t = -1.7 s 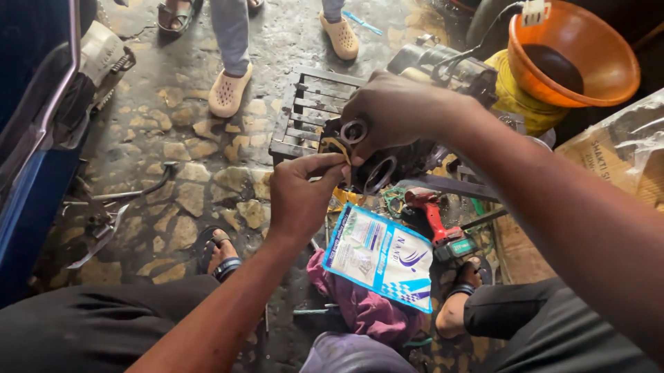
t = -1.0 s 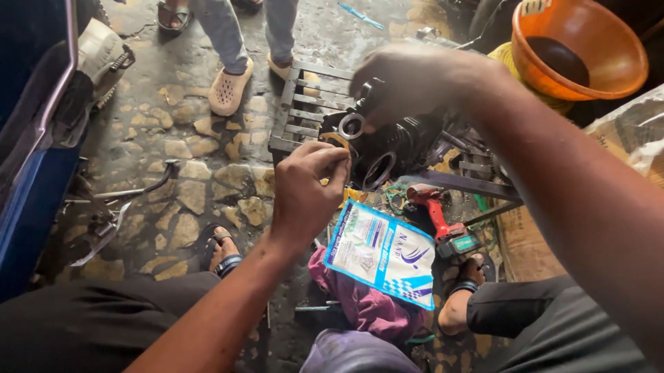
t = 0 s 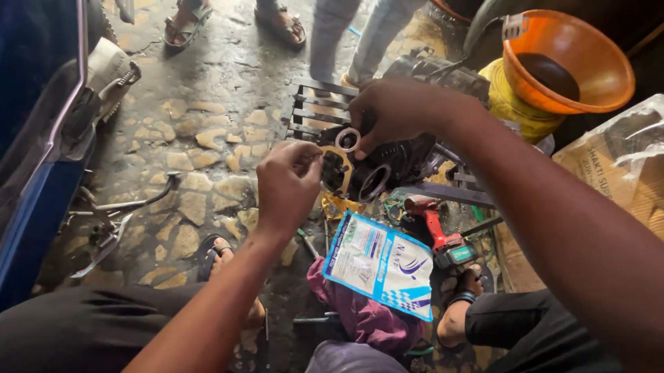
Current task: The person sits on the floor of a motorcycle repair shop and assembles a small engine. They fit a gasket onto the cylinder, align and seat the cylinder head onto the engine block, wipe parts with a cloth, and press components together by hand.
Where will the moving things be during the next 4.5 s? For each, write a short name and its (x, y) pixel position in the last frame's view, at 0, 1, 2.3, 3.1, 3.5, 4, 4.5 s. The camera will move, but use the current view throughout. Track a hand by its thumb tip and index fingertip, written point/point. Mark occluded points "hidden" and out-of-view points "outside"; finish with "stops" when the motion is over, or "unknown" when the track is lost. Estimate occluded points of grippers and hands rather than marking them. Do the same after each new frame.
left hand: (315, 155)/(315, 144) (326, 163)/(326, 149) (327, 164)/(327, 153) (345, 179)/(346, 170) (333, 188)/(333, 166) (340, 198)/(342, 191) (308, 178)/(304, 172)

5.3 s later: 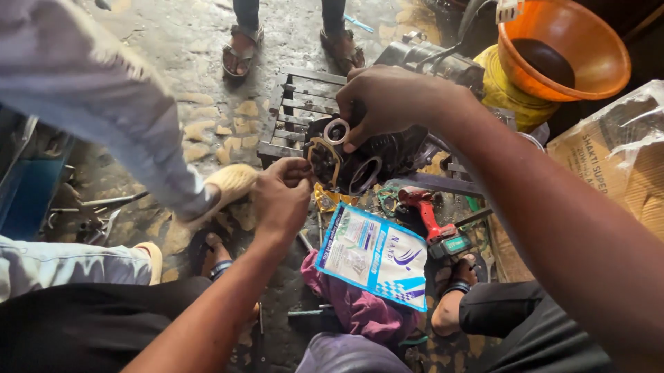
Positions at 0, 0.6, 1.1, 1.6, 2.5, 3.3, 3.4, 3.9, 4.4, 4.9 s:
left hand: (306, 177)/(306, 164) (309, 144)/(303, 132) (315, 149)/(316, 141) (336, 166)/(334, 156) (336, 166)/(335, 159) (305, 152)/(300, 138) (308, 148)/(308, 140) (311, 149)/(313, 129) (319, 149)/(319, 142) (319, 148)/(319, 139)

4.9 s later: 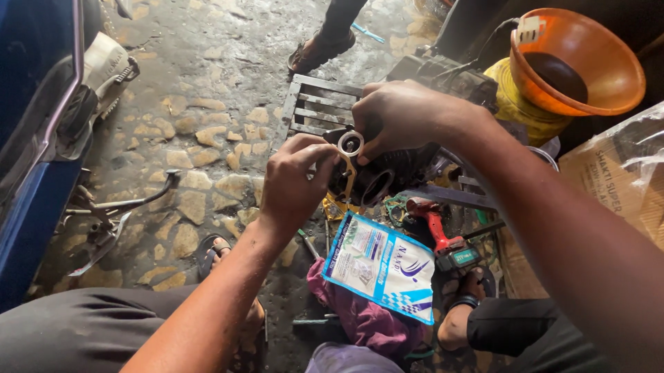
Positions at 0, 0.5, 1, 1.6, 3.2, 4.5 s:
left hand: (336, 156)/(336, 148) (323, 197)/(325, 195) (329, 192)/(336, 197) (325, 186)/(336, 198) (344, 171)/(324, 153) outside

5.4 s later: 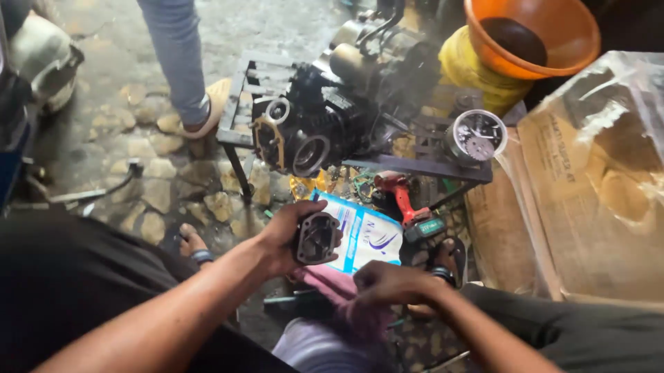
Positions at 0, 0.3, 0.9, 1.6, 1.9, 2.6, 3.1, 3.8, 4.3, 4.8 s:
metal cylinder head cover: (316, 238) hidden hidden (297, 247) (301, 250) (307, 238) (319, 257) (282, 247) (283, 248) (301, 252)
pink cloth rag: (348, 295) (328, 265) (353, 264) (379, 288) (339, 216) (330, 287) (340, 289) (344, 300) (330, 249) (331, 294)
left hand: (322, 207)/(333, 228) (331, 201)/(353, 216) (323, 203)/(345, 203) (273, 200)/(296, 211) (282, 213)/(298, 213) (289, 209)/(299, 220) (314, 228)/(322, 242) (272, 206)/(283, 220) (273, 213)/(283, 227) (285, 211)/(289, 231)
right hand: (362, 306)/(372, 300) (320, 252)/(324, 231) (327, 199)/(333, 198) (342, 275)/(343, 264) (316, 245)/(322, 239) (315, 268)/(316, 262) (318, 309)/(317, 299) (329, 277)/(307, 262) (302, 291)/(296, 245) (305, 293)/(304, 247)

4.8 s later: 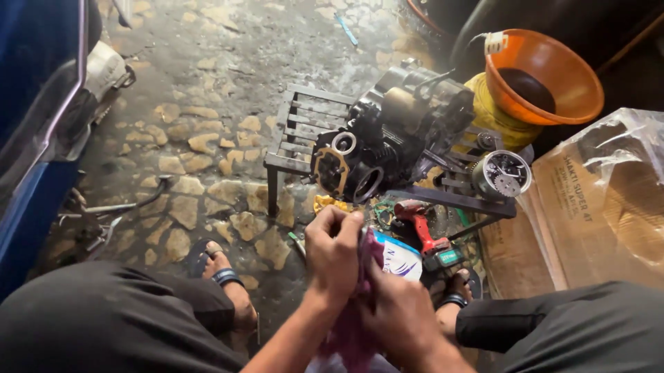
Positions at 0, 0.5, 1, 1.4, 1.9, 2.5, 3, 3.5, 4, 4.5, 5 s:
metal cylinder head cover: (363, 254) (351, 241) (348, 242) (351, 246) (357, 246) (358, 251) (355, 244) (351, 249) (346, 255) (340, 260) (344, 261)
pink cloth rag: (358, 306) (356, 290) (354, 310) (353, 298) (358, 296) (354, 294) (350, 303) (358, 258) (357, 246) (374, 296) (354, 228)
left hand: (352, 213)/(352, 233) (344, 212)/(353, 225) (346, 218)/(350, 232) (345, 222)/(348, 235) (352, 225)/(358, 233) (354, 228)/(358, 236) (350, 219)/(352, 236) (356, 231)/(366, 243) (348, 238)/(359, 246) (332, 220)/(350, 231) (341, 225)/(363, 226)
right hand: (357, 296)/(356, 252) (362, 308)/(357, 263) (358, 303)/(343, 262) (344, 304)/(341, 260) (363, 322)/(349, 269) (341, 314)/(345, 261) (355, 320)/(348, 267) (361, 245)/(363, 228) (349, 228)/(361, 215) (380, 242)/(385, 237) (336, 241)/(328, 217)

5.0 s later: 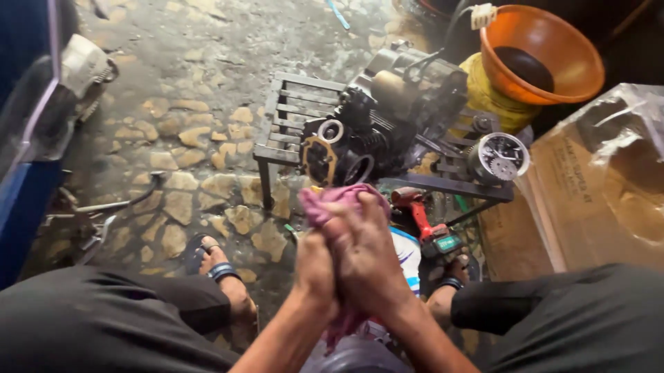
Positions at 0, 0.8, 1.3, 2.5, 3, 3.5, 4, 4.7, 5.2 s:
metal cylinder head cover: (340, 256) (347, 257) (349, 250) (344, 249) (339, 240) (361, 252) (374, 278) (392, 262) (371, 271)
pink cloth rag: (345, 223) (334, 298) (351, 315) (343, 317) (397, 283) (391, 279) (398, 236) (428, 272) (399, 250)
left hand: (334, 219)/(356, 219) (347, 226)/(351, 238) (346, 218)/(356, 226) (342, 213)/(350, 222) (319, 199)/(339, 208) (350, 212)/(369, 236) (375, 231)/(381, 216) (372, 222)/(393, 230) (367, 224)/(400, 229)
right hand: (328, 237)/(319, 213) (351, 293)/(342, 286) (354, 298)/(340, 274) (354, 318)/(359, 297) (413, 271)/(387, 244) (407, 239)/(392, 231) (403, 243)/(398, 227) (465, 248)/(441, 239) (393, 235)/(395, 230)

